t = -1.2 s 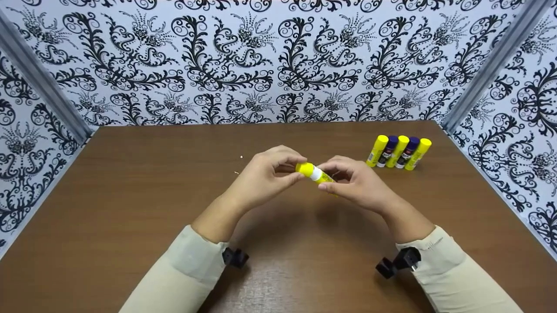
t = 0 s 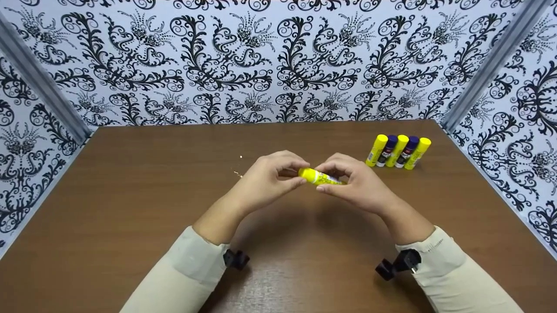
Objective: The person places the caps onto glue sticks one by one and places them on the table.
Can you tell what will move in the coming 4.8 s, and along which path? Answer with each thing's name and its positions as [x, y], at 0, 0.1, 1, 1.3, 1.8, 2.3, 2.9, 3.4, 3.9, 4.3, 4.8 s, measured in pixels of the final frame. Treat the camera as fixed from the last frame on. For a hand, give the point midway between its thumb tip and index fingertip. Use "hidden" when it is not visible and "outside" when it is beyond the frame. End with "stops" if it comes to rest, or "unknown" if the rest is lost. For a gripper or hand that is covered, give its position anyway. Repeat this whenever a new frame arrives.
yellow glue stick: [326, 179] [325, 179] [329, 179] [330, 177] [332, 175] [337, 171] [365, 155] [393, 147] [421, 139] [437, 140] [441, 146]
yellow glue stick cap: [307, 174] [309, 175] [311, 175] [312, 175] [314, 173] [318, 167] [354, 146] [393, 128] [427, 120] [445, 123] [450, 132]
left hand: [311, 178] [312, 178] [314, 178] [315, 177] [316, 176] [316, 172] [325, 173] [331, 175] [338, 178] [340, 180] [344, 183]
right hand: [317, 184] [317, 184] [318, 184] [319, 182] [320, 180] [327, 175] [359, 154] [391, 139] [422, 130] [439, 132] [443, 141]

